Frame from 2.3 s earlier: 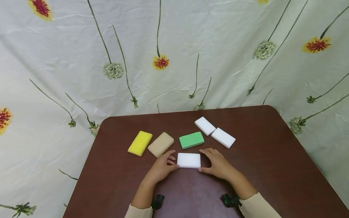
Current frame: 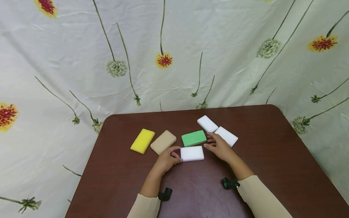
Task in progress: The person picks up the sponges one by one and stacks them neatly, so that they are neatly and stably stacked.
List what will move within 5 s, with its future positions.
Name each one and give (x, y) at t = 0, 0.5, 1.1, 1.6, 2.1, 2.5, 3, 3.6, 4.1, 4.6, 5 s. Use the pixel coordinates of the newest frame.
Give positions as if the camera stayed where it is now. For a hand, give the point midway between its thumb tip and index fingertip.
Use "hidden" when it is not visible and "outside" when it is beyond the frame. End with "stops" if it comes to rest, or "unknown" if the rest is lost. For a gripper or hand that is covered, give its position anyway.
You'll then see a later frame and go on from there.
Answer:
green sponge: (194, 138) (193, 138) (193, 139) (194, 137) (194, 137) (195, 140) (193, 146) (192, 150) stops
right hand: (199, 138) (197, 137) (196, 137) (196, 137) (197, 138) (198, 140) (196, 145) (194, 148) stops

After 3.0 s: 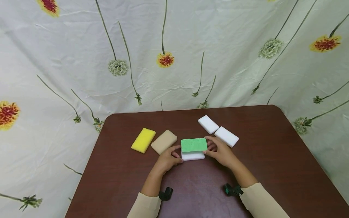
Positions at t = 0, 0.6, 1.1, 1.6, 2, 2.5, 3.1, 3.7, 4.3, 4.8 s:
right hand: (197, 144) (195, 148) (195, 149) (195, 149) (195, 149) (195, 149) (195, 148) (209, 141) (223, 138) (228, 138)

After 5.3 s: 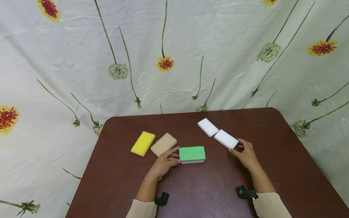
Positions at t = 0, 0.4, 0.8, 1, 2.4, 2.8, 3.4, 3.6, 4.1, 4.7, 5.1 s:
white sponge: (226, 139) (226, 139) (226, 140) (225, 140) (210, 145) (204, 146) (196, 150) (194, 152) stops
right hand: (227, 144) (227, 145) (227, 145) (226, 145) (213, 147) (207, 149) (199, 151) (197, 151) stops

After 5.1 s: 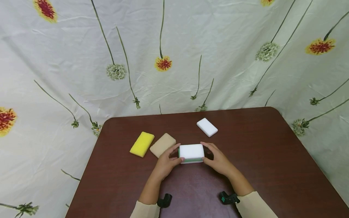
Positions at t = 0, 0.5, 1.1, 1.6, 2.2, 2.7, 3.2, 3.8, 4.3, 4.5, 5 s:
right hand: (194, 150) (194, 150) (197, 143) (205, 136) (209, 134) (208, 132) (207, 131) (206, 132) (207, 132) (208, 132) (210, 135)

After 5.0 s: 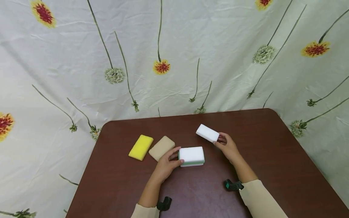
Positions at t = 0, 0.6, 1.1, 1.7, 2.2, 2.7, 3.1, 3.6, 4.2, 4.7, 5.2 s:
white sponge: (208, 133) (206, 136) (200, 142) (193, 149) (192, 152) stops
left hand: (176, 153) (176, 153) (176, 153) (176, 153) (175, 153) (176, 153) (176, 153) (175, 151) (175, 152) (169, 151) (158, 151)
right hand: (209, 137) (208, 140) (202, 144) (196, 149) (194, 151) stops

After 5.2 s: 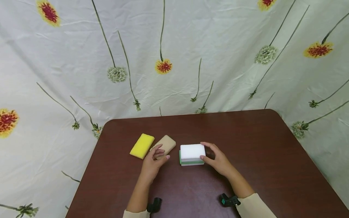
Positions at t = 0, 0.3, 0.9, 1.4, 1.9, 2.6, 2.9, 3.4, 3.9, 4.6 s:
tan sponge: (164, 145) (164, 145) (164, 145) (163, 147) (163, 147) (163, 147) (163, 148) (163, 146) (161, 143) (167, 138)
left hand: (159, 150) (154, 150) (148, 153) (149, 152) (150, 152) (150, 152) (149, 153) (149, 151) (147, 148) (151, 143)

